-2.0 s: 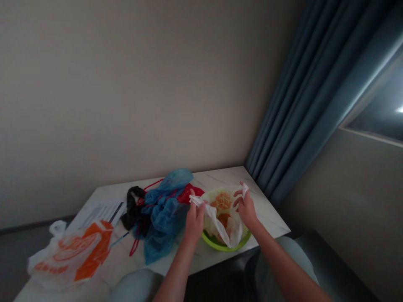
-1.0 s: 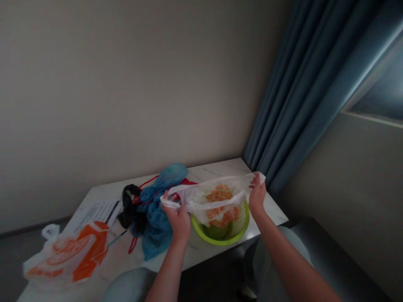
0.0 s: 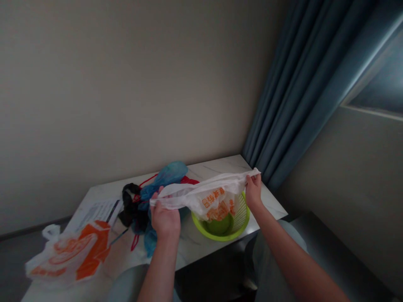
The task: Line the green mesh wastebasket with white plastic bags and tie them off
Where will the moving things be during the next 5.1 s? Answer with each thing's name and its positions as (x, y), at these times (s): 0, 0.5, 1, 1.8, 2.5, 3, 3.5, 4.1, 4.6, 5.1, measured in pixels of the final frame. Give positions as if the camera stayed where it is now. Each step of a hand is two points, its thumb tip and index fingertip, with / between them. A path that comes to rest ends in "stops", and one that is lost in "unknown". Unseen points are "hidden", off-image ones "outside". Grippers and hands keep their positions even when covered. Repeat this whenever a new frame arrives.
white plastic bag with orange print: (213, 196) (216, 203) (220, 224) (221, 227) (224, 225) (224, 226) (219, 224) (218, 220) stops
left hand: (161, 200)/(157, 194) (180, 196)/(182, 200) (215, 210)/(220, 218) (212, 206)/(208, 197) (216, 209)/(214, 206) (216, 209)/(220, 208) (207, 203)/(208, 199) (207, 202)/(210, 199) (206, 201)/(209, 205) (206, 202)/(208, 206)
right hand: (248, 176)/(252, 168) (244, 178)/(242, 176) (214, 200)/(206, 191) (213, 212)/(207, 209) (215, 198)/(214, 194) (217, 198)/(215, 195) (216, 209)/(214, 207) (218, 202)/(213, 208) (216, 201)/(208, 202) (209, 208)/(207, 203)

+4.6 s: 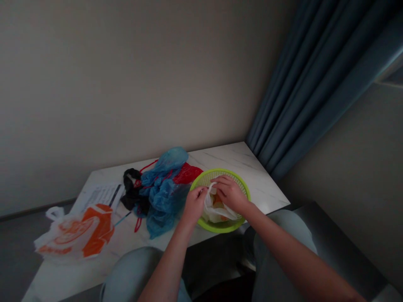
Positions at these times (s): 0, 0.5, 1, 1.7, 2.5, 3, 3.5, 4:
white plastic bag with orange print: (217, 208) (217, 209) (218, 207) (218, 203) (218, 194) (219, 193) (222, 195) (217, 202)
left hand: (208, 189)/(210, 193) (207, 190)/(209, 194) (208, 190)/(210, 192) (205, 189)/(202, 187) (196, 186)/(195, 187) (193, 184)/(190, 184) (206, 190)/(205, 188) (214, 192)/(216, 193)
right hand: (217, 190)/(209, 191) (210, 197)/(208, 191) (214, 193)/(212, 192) (221, 184)/(223, 185) (237, 174)/(239, 177) (247, 171)/(248, 176) (246, 172)/(247, 173) (218, 189)/(217, 187)

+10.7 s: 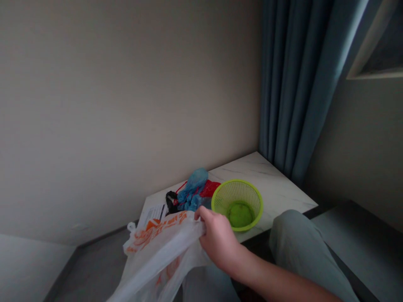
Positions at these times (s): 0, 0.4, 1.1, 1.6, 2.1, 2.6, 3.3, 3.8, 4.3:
white plastic bag with orange print: (161, 260) (165, 251) (199, 230) (225, 206) (234, 200) stops
right hand: (209, 235)/(195, 224) (229, 209)/(218, 202) (255, 180)/(249, 174) (260, 173)/(258, 173) (258, 178)/(258, 183) (256, 181)/(257, 184) (250, 177)/(249, 179) (248, 175)/(248, 177) (242, 177)/(246, 183)

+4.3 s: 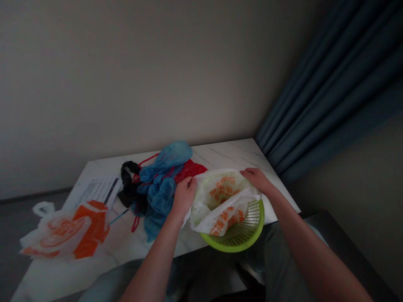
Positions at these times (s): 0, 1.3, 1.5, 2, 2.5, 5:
white plastic bag with orange print: (223, 202) (224, 205) (225, 205) (223, 204) (227, 210) (222, 188)
green mesh wastebasket: (231, 218) (231, 218) (231, 218) (231, 218) (229, 214) (223, 193)
right hand: (240, 171)/(242, 179) (248, 180)/(247, 184) (252, 175)/(250, 178) (257, 172)/(251, 175) (249, 189)/(248, 195) (258, 185)/(258, 192)

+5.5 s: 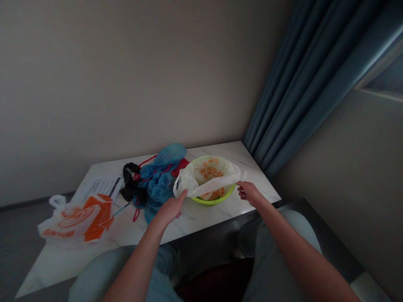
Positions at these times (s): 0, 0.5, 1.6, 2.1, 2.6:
left hand: (188, 191)/(184, 201) (193, 194)/(191, 196) (192, 203)/(193, 203) (192, 205)/(193, 202) (181, 177)/(180, 179)
right hand: (236, 183)/(238, 186) (235, 192)/(237, 190) unknown

